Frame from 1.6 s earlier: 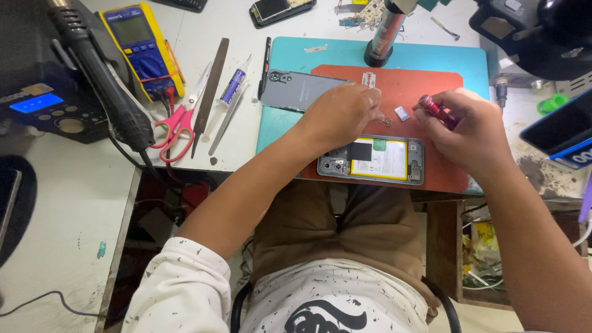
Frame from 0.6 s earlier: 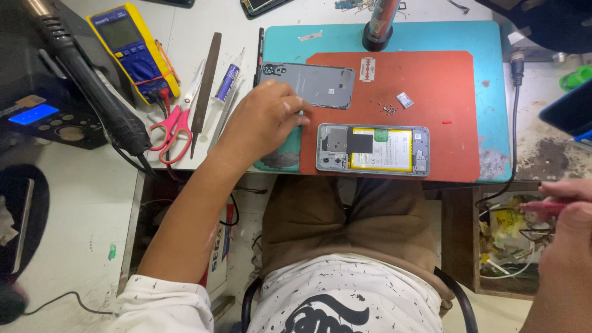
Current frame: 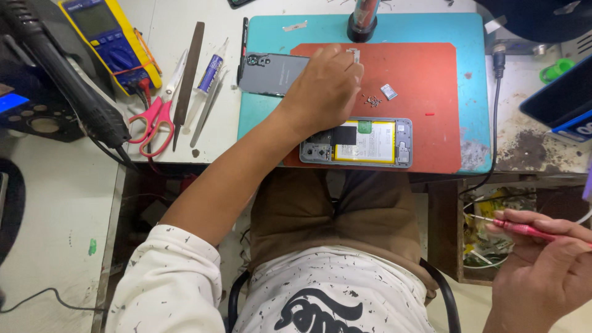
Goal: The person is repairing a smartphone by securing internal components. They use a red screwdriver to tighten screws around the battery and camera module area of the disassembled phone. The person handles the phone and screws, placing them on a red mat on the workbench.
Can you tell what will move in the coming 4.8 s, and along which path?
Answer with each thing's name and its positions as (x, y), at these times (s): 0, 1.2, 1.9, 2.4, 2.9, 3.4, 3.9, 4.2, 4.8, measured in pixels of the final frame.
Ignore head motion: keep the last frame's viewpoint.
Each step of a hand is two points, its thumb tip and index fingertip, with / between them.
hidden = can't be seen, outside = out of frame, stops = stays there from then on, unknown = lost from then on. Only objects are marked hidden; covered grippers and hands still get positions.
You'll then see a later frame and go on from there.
red screwdriver: (525, 229) (402, 143) (368, 146) (362, 137) (357, 127) (331, 117) (326, 112) (326, 117) (324, 118)
left hand: (357, 86)/(352, 79) (339, 158)/(322, 151) (330, 145)/(318, 147) (324, 141)/(316, 138) (281, 102)/(282, 97) (276, 98)/(280, 98) (269, 97)/(271, 98) (269, 97)/(272, 96) (274, 98)/(277, 99)
right hand: (572, 245)/(538, 235) (368, 146)/(412, 124) (342, 142)/(388, 121) (345, 145)/(377, 113) (341, 138)/(372, 105) (325, 131)/(325, 96) (315, 135)/(326, 92) (321, 136)/(328, 96) (306, 130)/(309, 93)

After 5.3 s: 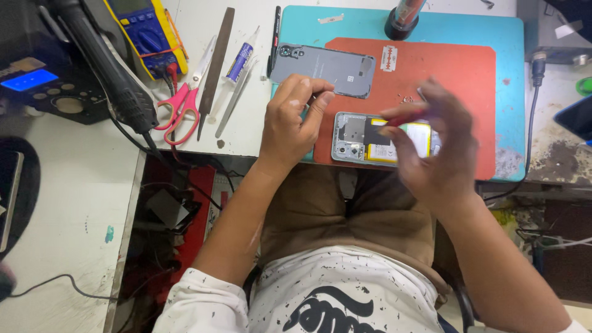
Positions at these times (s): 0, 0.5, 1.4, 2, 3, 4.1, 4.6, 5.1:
red screwdriver: (403, 117) (528, 223) (492, 152) (443, 157) (416, 151) (404, 151) (391, 149) (375, 148)
left hand: (329, 92)/(329, 89) (399, 95)/(398, 84) (377, 140)/(374, 111) (378, 152)/(384, 114) (324, 101)/(329, 82) (323, 100)/(325, 85) stops
right hand: (389, 132)/(426, 94) (492, 215)/(579, 223) (449, 158)/(556, 150) (402, 160)/(472, 147) (385, 160)/(440, 128) (381, 159)/(430, 127) (373, 161)/(406, 126) (369, 160)/(382, 130)

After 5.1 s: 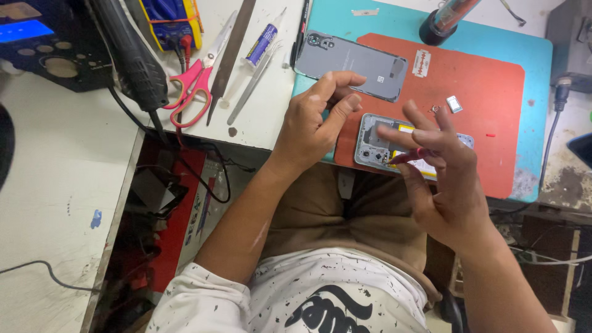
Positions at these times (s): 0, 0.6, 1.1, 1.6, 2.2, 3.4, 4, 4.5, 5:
red screwdriver: (409, 156) (399, 158) (412, 152) (469, 242) (397, 224) (518, 220) (512, 183) (494, 155) (506, 146)
left hand: (354, 96)/(357, 82) (348, 95)/(352, 83) (348, 93)/(354, 83) (369, 95)/(372, 88) (421, 115)/(419, 101) (406, 139)/(431, 114) (418, 163)/(454, 114) (419, 150)/(438, 85) (414, 144)/(416, 81)
right hand: (396, 167)/(423, 139) (390, 162)/(407, 142) (392, 161)/(418, 132) (431, 240)/(511, 240) (375, 234)/(408, 206) (468, 208)/(570, 226) (460, 173)/(573, 181) (435, 148)/(544, 140) (448, 139)/(580, 135)

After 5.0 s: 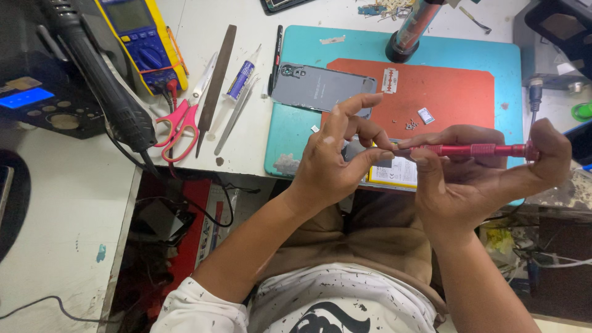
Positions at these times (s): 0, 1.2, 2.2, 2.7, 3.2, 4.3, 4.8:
red screwdriver: (467, 150) (393, 131) (380, 118) (385, 117) (479, 243) (520, 243) (501, 250)
left hand: (385, 154)/(374, 97) (322, 102)/(318, 77) (316, 100)/(316, 86) (317, 100)/(318, 87) (389, 121)/(391, 117) (424, 212)/(422, 204) (435, 224)/(426, 221)
right hand: (416, 147)/(533, 135) (381, 145)/(415, 103) (370, 137)/(382, 97) (373, 135)/(392, 93) (445, 233)/(516, 241) (469, 229)/(565, 235) (458, 234)/(550, 258)

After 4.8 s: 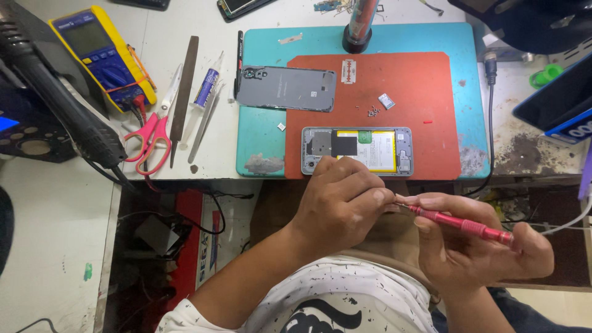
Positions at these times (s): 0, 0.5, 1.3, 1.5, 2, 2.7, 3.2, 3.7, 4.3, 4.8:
red screwdriver: (460, 224) (490, 189) (454, 156) (447, 155) (445, 157) (422, 139) (422, 135) (430, 134) (477, 205) (459, 220)
left hand: (395, 206)/(385, 204) (408, 186)/(411, 161) (373, 192)/(398, 142) (372, 192)/(396, 141) (370, 193)/(395, 142) (373, 192)/(397, 144) (375, 191)/(392, 146) (377, 190)/(400, 144) (355, 101)/(365, 100) (361, 111)/(362, 105)
right hand: (422, 213)/(503, 226) (444, 183)/(549, 181) (419, 155)/(492, 144) (415, 156)/(485, 142) (415, 157)/(477, 145) (408, 150)/(439, 122) (395, 139)/(433, 109) (399, 142)/(439, 108) (445, 204)/(523, 195) (429, 220)/(494, 206)

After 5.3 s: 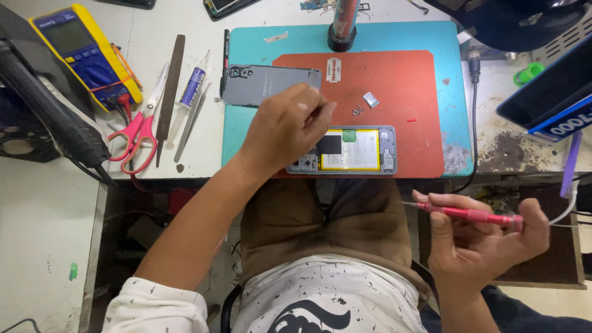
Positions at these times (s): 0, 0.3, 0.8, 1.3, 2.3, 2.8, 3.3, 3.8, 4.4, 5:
red screwdriver: (465, 214) (497, 178) (467, 169) (442, 150) (399, 123) (407, 115) (424, 116) (414, 114) (418, 116) (480, 144)
left hand: (328, 107)/(316, 112) (375, 156)/(376, 150) (386, 160)/(382, 154) (381, 158)/(380, 143) (295, 106)/(296, 92) (332, 104)/(338, 99) (362, 109)/(364, 104) (335, 94)/(323, 95) (327, 97)/(317, 99) (393, 150)/(398, 139)
right hand: (435, 209)/(488, 199) (452, 172)/(531, 167) (431, 165)/(519, 161) (404, 151)/(481, 132) (387, 134)/(407, 90) (384, 122)/(417, 87) (389, 123)/(431, 78) (382, 131)/(420, 81) (401, 133)/(435, 83) (434, 148)/(555, 133)

